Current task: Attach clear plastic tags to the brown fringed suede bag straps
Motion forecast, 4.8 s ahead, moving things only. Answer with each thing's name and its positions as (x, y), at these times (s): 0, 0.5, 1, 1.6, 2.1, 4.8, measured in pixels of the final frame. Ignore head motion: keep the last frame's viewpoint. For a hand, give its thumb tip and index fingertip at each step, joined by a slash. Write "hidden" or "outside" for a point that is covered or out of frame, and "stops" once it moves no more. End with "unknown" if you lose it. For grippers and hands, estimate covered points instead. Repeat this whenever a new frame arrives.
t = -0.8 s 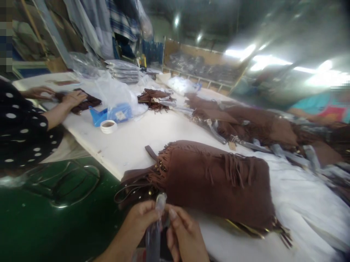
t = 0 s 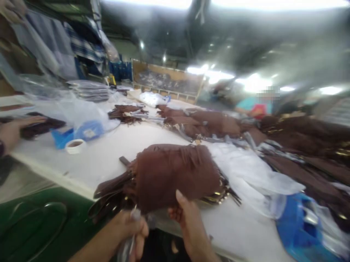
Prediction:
brown fringed suede bag: (175, 175) (170, 167) hidden hidden hidden hidden
stack of brown fringed suede bags: (191, 200) (191, 200) (191, 200) (176, 168) (182, 172) (178, 173)
right hand: (182, 191)/(176, 198) (210, 182)/(203, 180) (263, 147)/(263, 148) (199, 161)/(192, 158) (205, 187)/(196, 178) (284, 230)/(276, 209)

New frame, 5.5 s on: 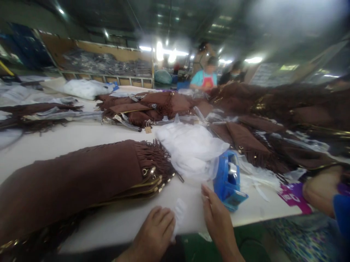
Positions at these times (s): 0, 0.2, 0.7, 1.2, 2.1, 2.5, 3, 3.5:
clear plastic strap tag: (178, 215) (161, 220) (72, 250) outside outside outside outside outside
left hand: (175, 235)/(179, 224) (158, 215)/(156, 225) (57, 260)/(80, 247) outside outside outside outside outside
right hand: (206, 198)/(202, 186) (184, 218)/(182, 195) (98, 241)/(110, 243) unknown

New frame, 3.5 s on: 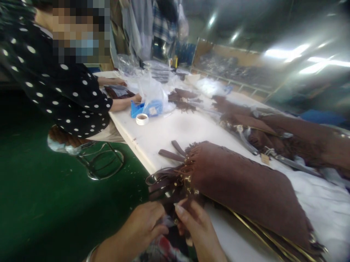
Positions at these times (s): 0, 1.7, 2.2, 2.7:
clear plastic strap tag: (166, 221) (182, 215) (192, 211) (194, 209)
left hand: (168, 228)/(163, 227) (184, 206)/(188, 217) (190, 197)/(195, 203) (190, 198)/(191, 198)

